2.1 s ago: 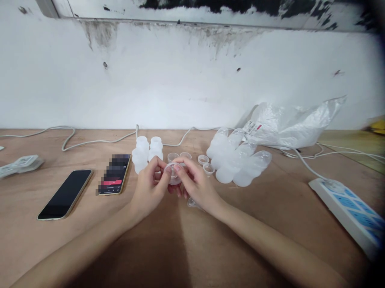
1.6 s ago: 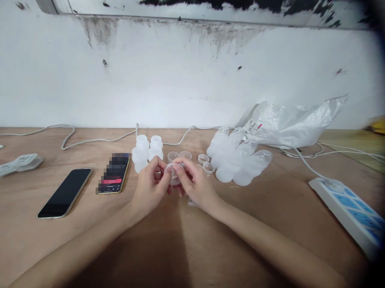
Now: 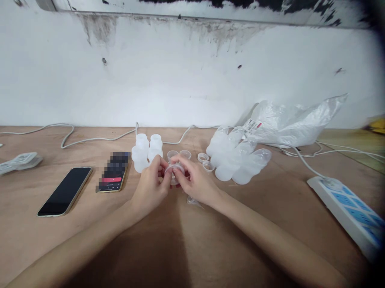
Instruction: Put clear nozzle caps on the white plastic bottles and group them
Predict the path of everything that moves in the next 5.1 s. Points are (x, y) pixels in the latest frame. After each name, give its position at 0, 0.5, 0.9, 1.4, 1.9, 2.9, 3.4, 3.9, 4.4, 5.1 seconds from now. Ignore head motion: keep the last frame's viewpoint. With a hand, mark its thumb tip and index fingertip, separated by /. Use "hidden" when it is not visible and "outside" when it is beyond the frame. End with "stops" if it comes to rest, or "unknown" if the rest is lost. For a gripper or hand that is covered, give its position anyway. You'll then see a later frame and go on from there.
clear nozzle cap with screw ring: (174, 172) (173, 170) (173, 170) (186, 151) (185, 153) (186, 161) (185, 164) (185, 164) (184, 161) (186, 169)
white plastic bottle: (140, 158) (140, 158) (140, 158) (139, 158) (136, 162) (164, 175) (164, 176) (166, 170) (167, 169) (161, 190)
left hand: (174, 168)/(169, 172) (174, 168)/(170, 171) (174, 169)/(170, 170) (143, 151)/(137, 142) (138, 158)/(130, 155) (174, 173)/(175, 169) (175, 174)/(176, 169) (176, 176)/(173, 164) (178, 175)/(172, 158) (178, 174)/(180, 170)
right hand: (175, 170)/(169, 168) (176, 168)/(168, 165) (175, 169)/(168, 164) (189, 152)/(181, 143) (186, 157)/(186, 140) (181, 178)/(181, 154) (179, 181)/(179, 152) (178, 179)/(176, 156) (174, 174)/(177, 156) (187, 184)/(173, 161)

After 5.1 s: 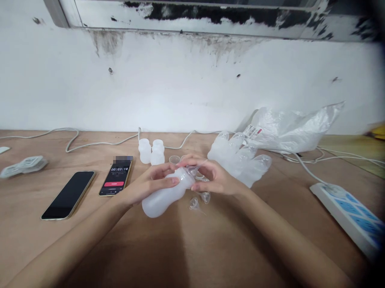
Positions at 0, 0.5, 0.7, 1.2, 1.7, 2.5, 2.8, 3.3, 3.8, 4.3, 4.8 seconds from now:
clear nozzle cap with screw ring: (188, 174) (187, 170) (188, 169) (188, 173) (190, 170) (195, 167) (187, 156) (198, 171) (195, 166) (175, 152) (177, 154)
white plastic bottle: (165, 194) (171, 176) (172, 177) (168, 189) (170, 187) (176, 178) (171, 164) (174, 191) (177, 176) (161, 161) (163, 164)
clear dome cover: hidden hidden hidden hidden hidden hidden hidden hidden hidden (187, 171) (197, 165)
left hand: (181, 179)/(183, 175) (185, 190)/(173, 168) (184, 188)/(172, 167) (188, 192)/(172, 173) (189, 193)/(173, 176) (191, 193)/(183, 174) (175, 175)/(169, 158) (189, 193)/(186, 184) (188, 189)/(180, 172) (171, 170)/(160, 156) (174, 173)/(163, 159)
right hand: (189, 189)/(176, 166) (180, 182)/(180, 166) (178, 179)/(180, 166) (188, 188)/(177, 164) (181, 184)/(181, 169) (184, 176)/(186, 167) (176, 178)/(194, 186) (188, 180)/(188, 170) (186, 174)/(185, 164) (184, 180)/(184, 163) (192, 171)/(189, 157)

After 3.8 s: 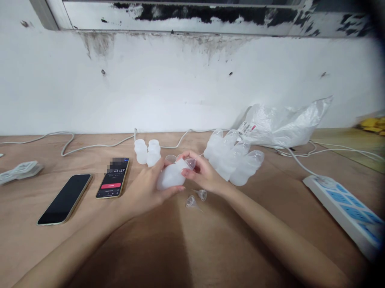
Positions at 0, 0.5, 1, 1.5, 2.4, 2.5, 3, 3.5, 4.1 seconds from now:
clear nozzle cap with screw ring: (188, 164) (169, 152) (171, 154) (178, 166) (185, 178) (185, 180) (187, 182) (188, 184) (207, 186)
white plastic bottle: (171, 175) (156, 161) (158, 163) (159, 177) (165, 184) (167, 186) (170, 188) (174, 192) (192, 202)
clear dome cover: hidden (183, 170) (192, 163) (198, 158) (193, 178) (194, 180) (194, 182) (193, 183) (212, 184)
left hand: (182, 187)/(175, 171) (166, 169)/(155, 156) (169, 172)/(158, 159) (173, 183)/(167, 171) (175, 195)/(173, 179) (175, 197)/(174, 180) (177, 201)/(176, 183) (177, 201)/(174, 183) (203, 231)/(196, 180)
right hand: (179, 172)/(180, 162) (180, 179)/(180, 162) (187, 170)/(184, 156) (191, 169)/(191, 150) (182, 193)/(175, 170) (183, 194)/(176, 172) (183, 201)/(179, 177) (180, 202)/(176, 182) (204, 208)/(194, 184)

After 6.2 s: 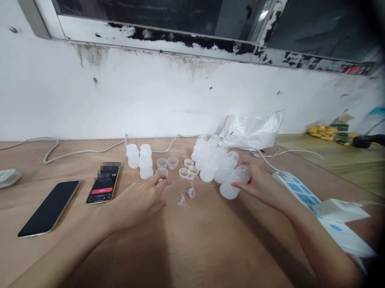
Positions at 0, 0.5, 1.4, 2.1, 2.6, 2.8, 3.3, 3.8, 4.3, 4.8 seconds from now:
clear nozzle tip: (191, 192) (191, 192) (191, 192) (191, 192) (191, 192) (191, 192) (191, 192) (190, 192) (183, 190) (167, 174)
clear screw ring: (183, 172) (183, 172) (183, 172) (183, 172) (183, 172) (183, 172) (183, 173) (183, 177) (184, 174) (169, 166)
left hand: (162, 201)/(172, 187) (124, 154)/(123, 144) (137, 165)/(138, 159) (133, 170)/(135, 159) (143, 184)/(145, 180) (177, 205)/(180, 193) (192, 198)/(194, 189) (187, 193)/(188, 194) (178, 187)/(180, 190) (162, 175)/(164, 178)
right hand: (234, 181)/(238, 163) (211, 169)/(210, 154) (149, 160)/(146, 155) (152, 165)/(147, 155) (190, 177)/(183, 175) (192, 173)/(185, 169) (180, 171)/(179, 169) (184, 175)/(177, 174) (185, 169)/(180, 170) (172, 165)/(167, 162)

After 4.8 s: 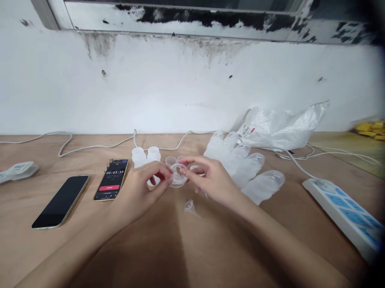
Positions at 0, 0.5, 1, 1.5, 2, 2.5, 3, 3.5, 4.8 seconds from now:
clear screw ring: (179, 170) (172, 172) (174, 173) (175, 176) (177, 180) (176, 179) (174, 174) (176, 175) (176, 177)
left hand: (170, 179)/(173, 183) (166, 174)/(167, 178) (175, 176)/(171, 172) (175, 177)/(173, 181) (177, 178)/(175, 189) (177, 177)/(176, 185) (174, 175)/(172, 183) (176, 178)/(174, 173) (177, 176)/(175, 178)
right hand: (182, 168)/(176, 164) (176, 178)/(171, 167) (177, 178)/(173, 170) (178, 177)/(175, 175) (177, 178)/(176, 179) (175, 176)/(177, 177) (174, 178)/(176, 169) (178, 175)/(173, 168) (177, 175)/(165, 169)

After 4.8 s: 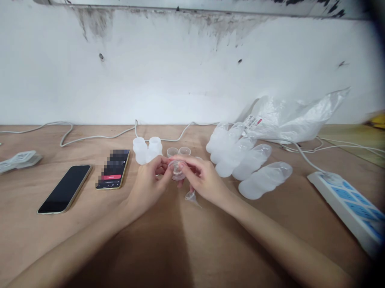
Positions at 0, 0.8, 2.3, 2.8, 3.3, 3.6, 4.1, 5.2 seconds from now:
right hand: (179, 164)/(166, 158) (177, 164)/(170, 159) (175, 172)/(166, 154) (176, 172)/(166, 155) (177, 171)/(166, 159) (177, 168)/(166, 156) (178, 168)/(165, 160) (176, 174)/(164, 163)

